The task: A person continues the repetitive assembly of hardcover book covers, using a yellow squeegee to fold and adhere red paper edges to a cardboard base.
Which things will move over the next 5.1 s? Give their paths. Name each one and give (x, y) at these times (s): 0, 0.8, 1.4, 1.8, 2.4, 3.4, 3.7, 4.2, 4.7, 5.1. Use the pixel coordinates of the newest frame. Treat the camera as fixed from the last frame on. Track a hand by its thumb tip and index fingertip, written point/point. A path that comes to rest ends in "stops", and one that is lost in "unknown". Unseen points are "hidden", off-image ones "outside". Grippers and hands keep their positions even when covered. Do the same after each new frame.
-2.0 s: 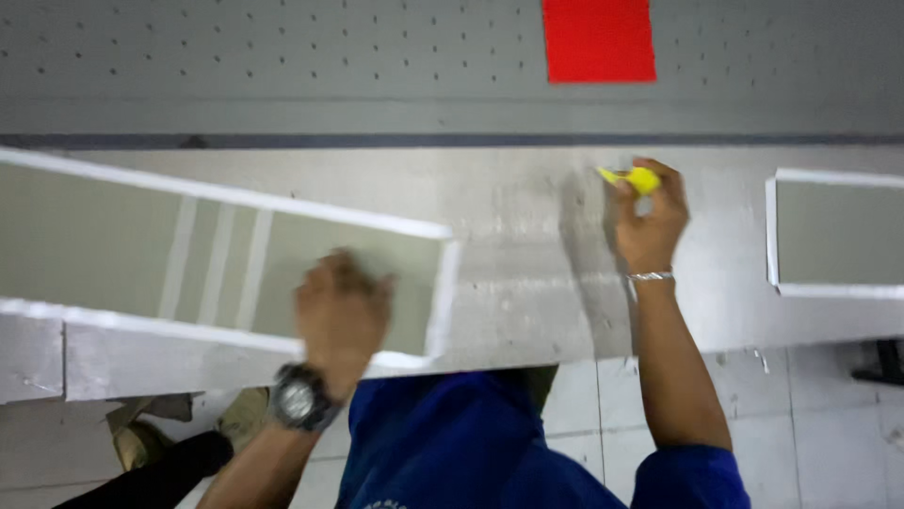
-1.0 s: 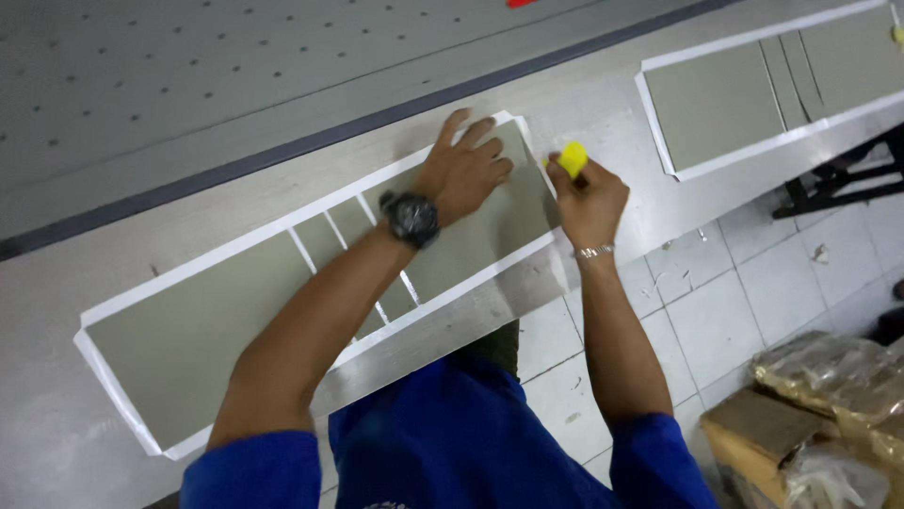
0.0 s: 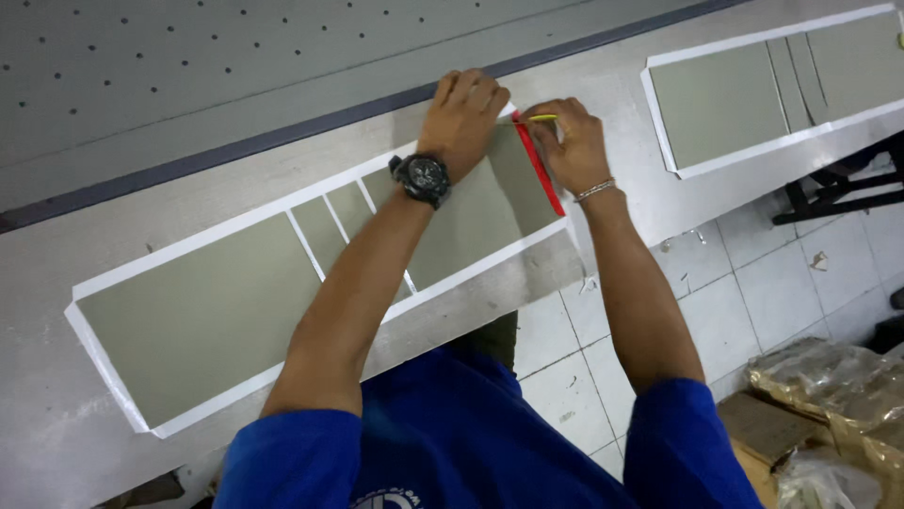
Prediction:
yellow plastic squeegee: (540, 119) (527, 97) (528, 98) (517, 101) (576, 146) (446, 218) (388, 232) (374, 190) (325, 263) (353, 169)
cardboard book cover with red paper: (343, 254) (343, 254) (343, 254) (343, 254) (343, 254) (401, 249) (399, 250) (392, 244) (394, 251) (402, 255)
left hand: (478, 105)/(499, 98) (481, 203)/(437, 153) (482, 195)/(438, 138) (482, 199)/(449, 162) (456, 239)/(440, 179) (418, 239)/(384, 190) (387, 254)/(367, 208) (370, 253)/(358, 210) (314, 267)/(275, 230) (234, 299)/(174, 248)
right hand: (541, 127)/(526, 123) (528, 120)/(525, 106) (526, 113)/(522, 100) (515, 114)/(515, 100) (567, 155)/(557, 141) (459, 215)/(442, 217) (399, 228)/(387, 227) (398, 193)/(394, 185) (328, 263)/(315, 263) (342, 174)/(332, 173)

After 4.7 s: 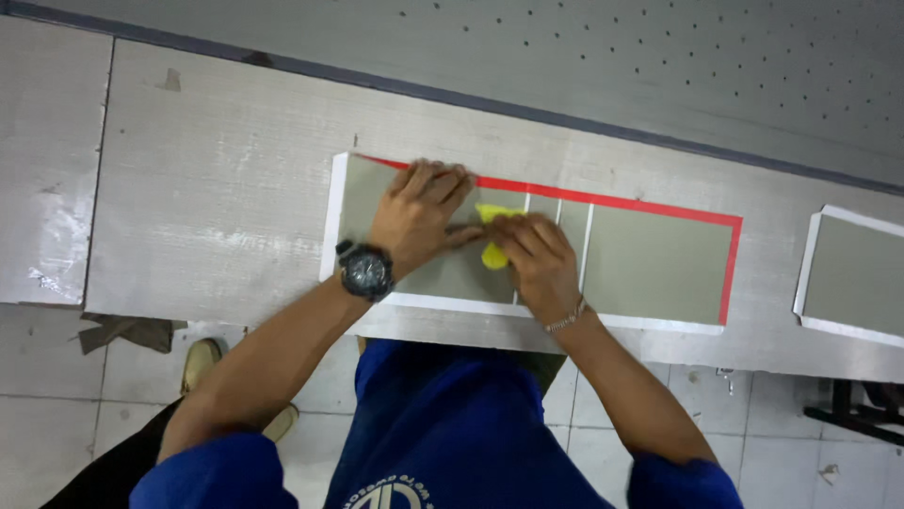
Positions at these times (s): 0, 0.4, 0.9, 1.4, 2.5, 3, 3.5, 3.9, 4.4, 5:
yellow plastic squeegee: (496, 232) (573, 168) (424, 196) (805, 268) (573, 325) (715, 363) (654, 284) (716, 262) (754, 364) (659, 289)
cardboard book cover with red paper: hidden hidden hidden (862, 19) (862, 19) (862, 19) (862, 19) (862, 19) (360, 31) (178, 35)
left hand: (483, 230)/(472, 183) (412, 222)/(397, 156) (361, 199)/(382, 174) (544, 237)/(523, 178) (523, 349)/(512, 369) (687, 243)/(749, 230) (693, 241)/(692, 245) (699, 187)/(714, 196) unknown
right hand: (498, 233)/(487, 227) (561, 168)/(554, 163) (424, 204)/(421, 198) (803, 258)/(800, 272) (567, 327)/(573, 310) (711, 355)/(709, 360) (660, 302)/(659, 300) (714, 261)/(711, 256) (739, 353)/(734, 345) (663, 294)/(671, 267)

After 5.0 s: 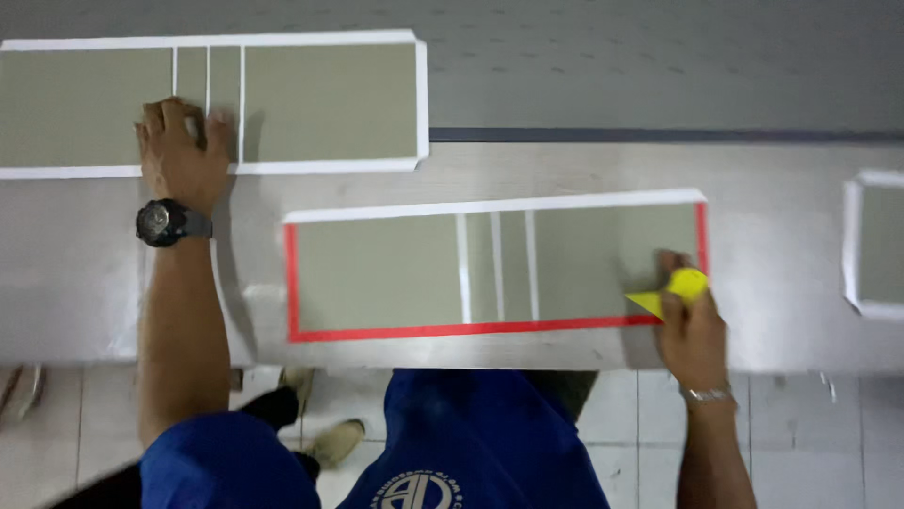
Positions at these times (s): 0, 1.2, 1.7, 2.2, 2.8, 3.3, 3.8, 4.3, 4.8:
yellow plastic squeegee: (671, 293) (857, 271) (767, 219) (761, 226) (604, 247) (533, 261) (486, 246) (385, 249) (524, 182)
cardboard book cover with red paper: (497, 267) (497, 267) (497, 267) (497, 267) (536, 266) (520, 271) (515, 268) (512, 271) (543, 269)
cardboard book cover with red paper: (208, 106) (218, 176) stops
left hand: (219, 115)/(206, 113) (611, 217)/(611, 156) (686, 282)/(667, 229) (639, 301)/(656, 238) (572, 274)/(563, 214) (500, 246)/(505, 188) (440, 240)/(449, 203) (362, 210)/(373, 199) (370, 222)/(385, 204)
right hand: (674, 298)/(683, 268) (846, 267)/(841, 259) (757, 238)/(752, 217) (745, 235)/(748, 228) (610, 254)/(587, 250) (539, 257)/(523, 248) (490, 252)/(476, 248) (385, 254)/(374, 250) (530, 195)/(535, 187)

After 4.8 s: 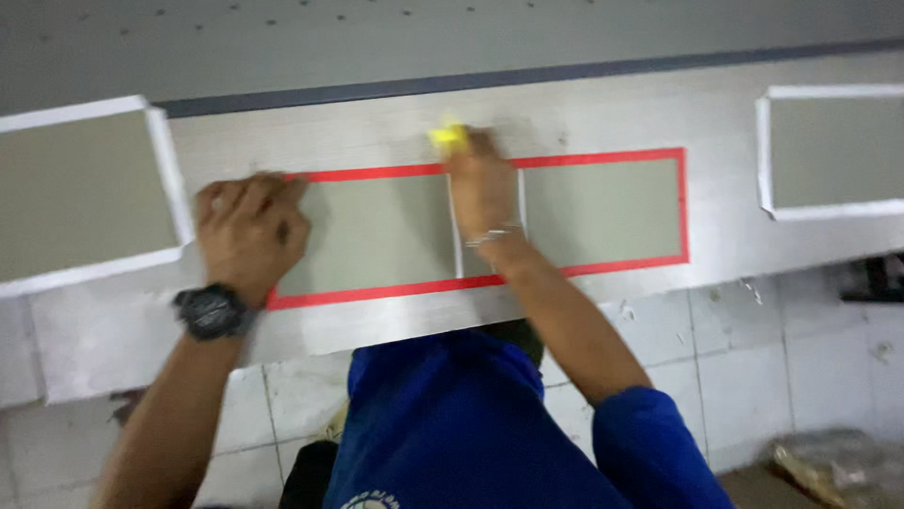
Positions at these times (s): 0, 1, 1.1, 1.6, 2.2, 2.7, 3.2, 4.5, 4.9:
yellow plastic squeegee: (449, 137) (771, 196) (713, 210) (439, 299) (757, 286) (734, 187) (745, 164) (662, 151) (737, 142)
cardboard book cover with red paper: (483, 223) outside outside outside outside stops
cardboard book cover with red paper: (839, 151) (878, 171) (851, 177) (583, 198) (483, 253) (486, 246) stops
right hand: (458, 150)/(462, 141) (757, 200)/(759, 203) (699, 208)/(705, 207) (439, 310)/(454, 270) (747, 270)/(749, 272) (703, 195)/(707, 192) (722, 155)/(717, 146) (650, 156)/(652, 144) (711, 151)/(712, 148)

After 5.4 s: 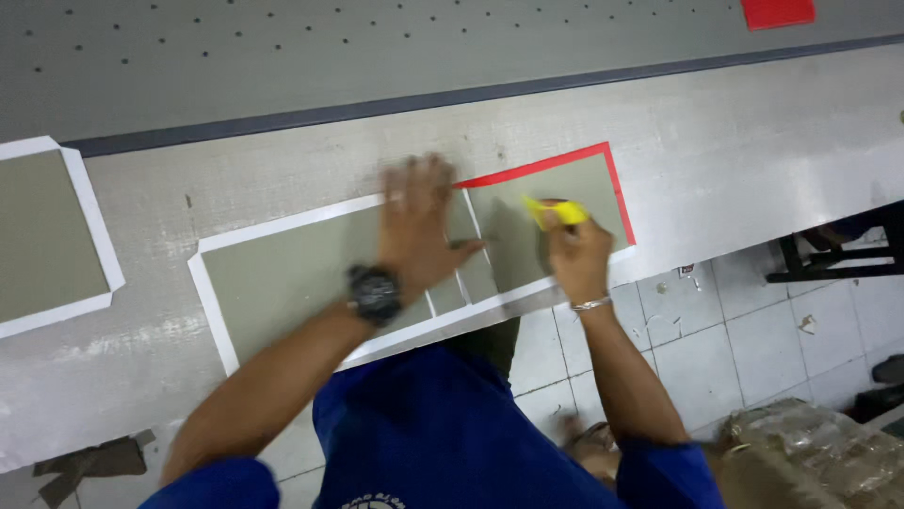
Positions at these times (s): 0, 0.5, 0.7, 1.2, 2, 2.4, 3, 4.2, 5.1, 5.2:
yellow plastic squeegee: (557, 212) (558, 146) (537, 166) (591, 175) (614, 160) (539, 151) (617, 135) (363, 242) (551, 142) (652, 148)
cardboard book cover with red paper: (441, 257) (494, 228) (498, 227) (498, 227) (498, 227) (498, 227) (500, 222) (492, 226) stops
left hand: (480, 246)/(452, 172) (502, 214)/(470, 167) (500, 208)/(484, 163) (493, 201)/(495, 173) (499, 209)/(497, 172) (503, 227)/(476, 183) (481, 246)/(465, 195) (328, 243)/(306, 184) (345, 233)/(295, 195) (409, 213)/(358, 171)
right hand: (548, 211)/(542, 204) (547, 152)/(541, 145) (552, 168)/(537, 157) (585, 174)/(585, 163) (604, 162)/(605, 150) (545, 158)/(532, 149) (606, 143)/(612, 139) (375, 234)/(363, 240) (559, 148)/(563, 142) (653, 148)/(659, 144)

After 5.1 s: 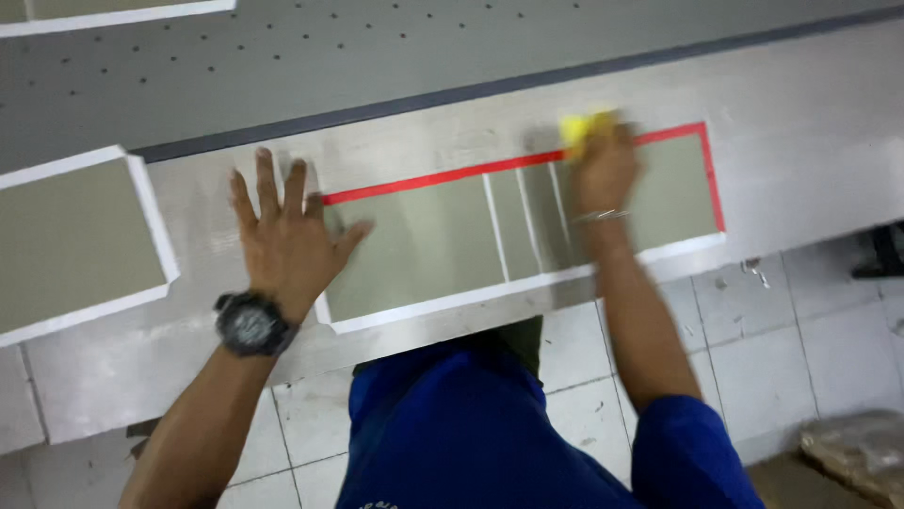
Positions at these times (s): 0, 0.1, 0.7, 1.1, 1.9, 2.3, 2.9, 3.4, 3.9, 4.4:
yellow plastic squeegee: (585, 131) (700, 134) (727, 174) (790, 279) (576, 268) (731, 198) (701, 200) (663, 190) (629, 163) (757, 33)
cardboard book cover with red paper: (527, 223) (527, 223) (524, 227) (539, 227) (468, 237) (467, 233) (455, 238) stops
left hand: (374, 230)/(328, 195) (435, 209)/(386, 169) (578, 235)/(551, 146) (588, 159)/(565, 155) (502, 289)/(512, 272) (535, 230)/(543, 204) (632, 171)/(669, 130) (617, 146)/(633, 147) (586, 141)/(606, 125) (595, 133)/(603, 130)
right hand: (594, 138)/(598, 131) (701, 133)/(709, 128) (730, 182)/(722, 174) (780, 269)/(777, 269) (575, 270)/(581, 256) (720, 199)/(728, 191) (687, 206)/(694, 199) (663, 195)/(661, 203) (632, 173)/(625, 172) (715, 37)/(716, 40)

